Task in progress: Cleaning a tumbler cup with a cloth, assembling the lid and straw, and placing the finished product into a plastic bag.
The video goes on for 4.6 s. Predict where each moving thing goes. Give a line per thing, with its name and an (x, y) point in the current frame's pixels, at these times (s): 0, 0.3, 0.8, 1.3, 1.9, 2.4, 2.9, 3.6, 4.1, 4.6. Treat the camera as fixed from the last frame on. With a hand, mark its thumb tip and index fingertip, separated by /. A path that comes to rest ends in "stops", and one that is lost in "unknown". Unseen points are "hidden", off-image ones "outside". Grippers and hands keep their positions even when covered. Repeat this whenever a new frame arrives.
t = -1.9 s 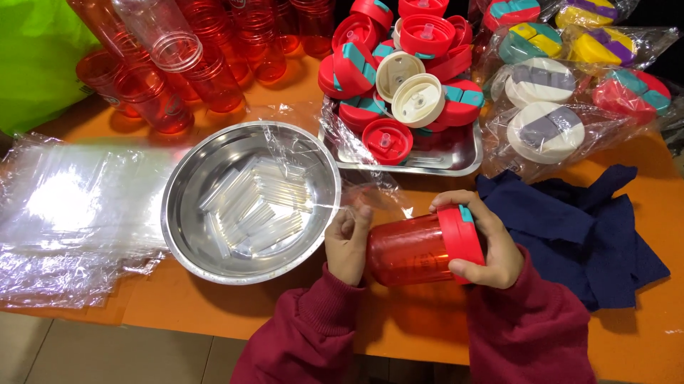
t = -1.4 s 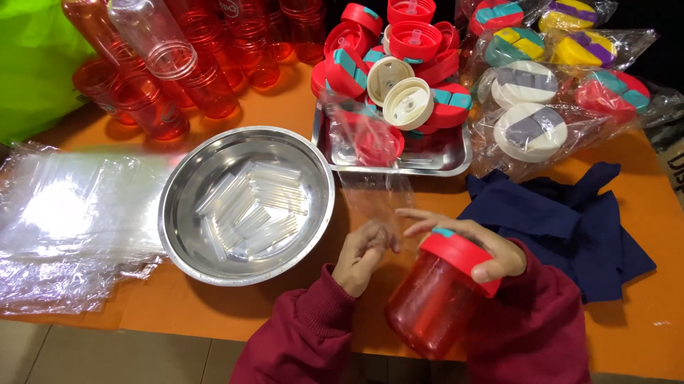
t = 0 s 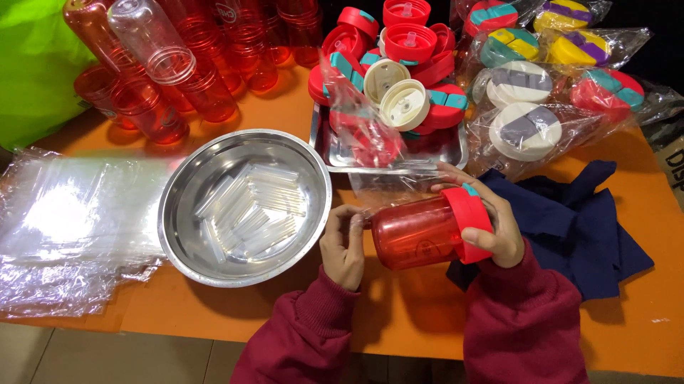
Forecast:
red tumbler with red and teal lid: (432, 228) (425, 211) (407, 202) (383, 215) (383, 216) (372, 201) (372, 208) (404, 171) (383, 187) (376, 196)
clear plastic bag: (372, 155) (323, 160) (314, 176) (326, 169) (323, 155) (313, 157) (309, 148) (377, 125) (404, 212) (401, 221)
left hand: (358, 216)/(363, 210) (367, 220)/(367, 215) (390, 232)/(377, 218) (363, 206)/(363, 204) (390, 233)/(392, 208) (377, 224)/(375, 203) (393, 234)/(384, 207) (382, 237)/(372, 190) (424, 246)/(410, 216) (333, 207)/(347, 186)
right hand: (461, 236)/(441, 177) (455, 213)/(451, 171) (441, 203)/(444, 190) (373, 256)/(409, 206) (374, 256)/(416, 206) (384, 246)/(417, 190) (381, 263)/(400, 190) (393, 217)/(455, 171) (395, 238)/(432, 175) (373, 236)/(425, 184)

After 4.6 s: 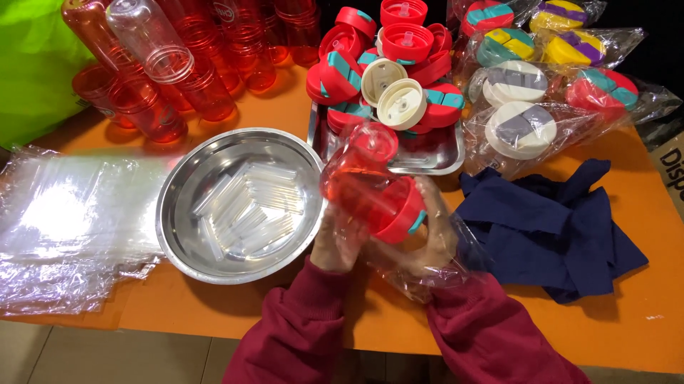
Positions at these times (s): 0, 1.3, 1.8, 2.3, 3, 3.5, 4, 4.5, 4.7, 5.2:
red tumbler with red and teal lid: (373, 196) (336, 154) (387, 181) (419, 191) (402, 214) (387, 199) (399, 201) stops
clear plastic bag: (398, 222) (383, 179) (447, 206) (470, 184) (409, 193) (395, 181) (397, 190) stops
left hand: (330, 207)/(345, 186) (309, 168)/(328, 144) (383, 194)/(406, 182) (474, 257)/(452, 235) (417, 197)/(392, 152) (398, 187)/(383, 154) (375, 183)/(376, 171) (366, 177)/(362, 168) (367, 182)/(364, 169) (350, 175)/(356, 172)
right hand: (370, 237)/(421, 184) (501, 208)/(532, 176) (387, 236)/(420, 187) (453, 199)/(465, 164) (421, 231)/(426, 176) (407, 225)/(408, 159) (456, 186)/(443, 163) (467, 178)/(463, 176) (471, 187)/(470, 162) (467, 176)/(471, 176)

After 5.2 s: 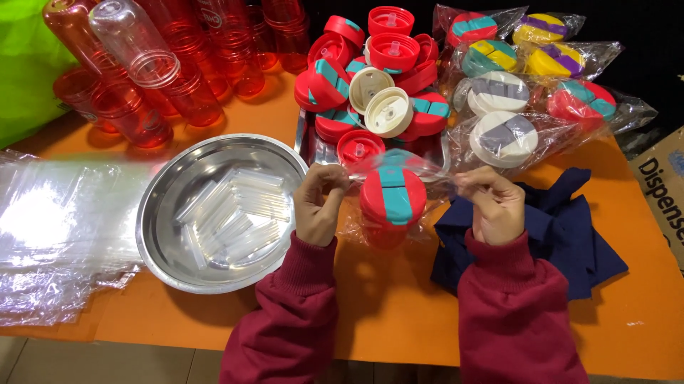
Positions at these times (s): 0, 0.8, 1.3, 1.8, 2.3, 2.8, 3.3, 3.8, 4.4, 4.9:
red tumbler with red and teal lid: (390, 206) (390, 206) (390, 206) (390, 206) (390, 206) (390, 206) (402, 193) stops
clear plastic bag: (393, 194) (410, 203) (412, 210) (407, 210) (406, 206) (405, 208) (403, 201) stops
left hand: (343, 181)/(348, 179) (339, 194)/(348, 200) (364, 215)/(340, 175) (370, 225)/(361, 224) (371, 231)/(365, 221) (358, 234)/(363, 228) (361, 218)/(354, 189) (366, 204)/(362, 198) (361, 205)/(362, 202) (359, 202)/(358, 190)
right hand: (457, 183)/(461, 182) (502, 183)/(476, 196) (480, 220)/(479, 169) (453, 235)/(446, 231) (448, 226)/(442, 224) (452, 232)/(445, 229) (438, 210)/(440, 177) (430, 200)/(433, 191) (431, 206)/(432, 197) (463, 245)/(461, 208)

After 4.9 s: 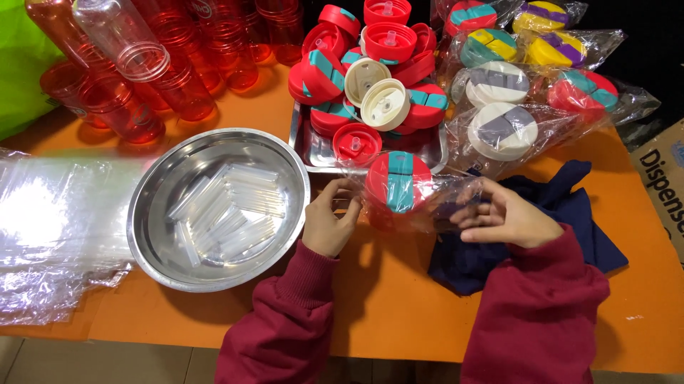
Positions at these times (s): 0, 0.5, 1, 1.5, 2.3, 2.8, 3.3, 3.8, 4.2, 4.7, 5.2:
red tumbler with red and teal lid: (398, 191) (398, 191) (398, 189) (406, 189) (401, 190) (401, 190) (403, 191) (404, 194) (399, 194) (399, 211) (395, 206)
clear plastic bag: (406, 194) (404, 194) (403, 192) (409, 192) (405, 194) (405, 194) (408, 194) (407, 196) (409, 195) (404, 213) (400, 207)
left hand: (357, 196)/(356, 185) (354, 190)/(355, 182) (349, 183)/(351, 185) (364, 191)/(359, 177) (359, 190)/(358, 190) (357, 185)/(362, 184) (367, 199)/(365, 189) (357, 196)/(361, 189) (404, 224)/(373, 166) (382, 208)/(372, 178) (379, 208)/(368, 176)
right hand: (463, 240)/(461, 202) (441, 213)/(441, 203) (439, 195)/(438, 188) (444, 192)/(446, 165) (448, 195)/(449, 183) (445, 195)/(446, 187) (449, 192)/(449, 190) (450, 194)/(452, 192) (418, 225)/(428, 172) (416, 214)/(417, 198) (425, 205)/(422, 193)

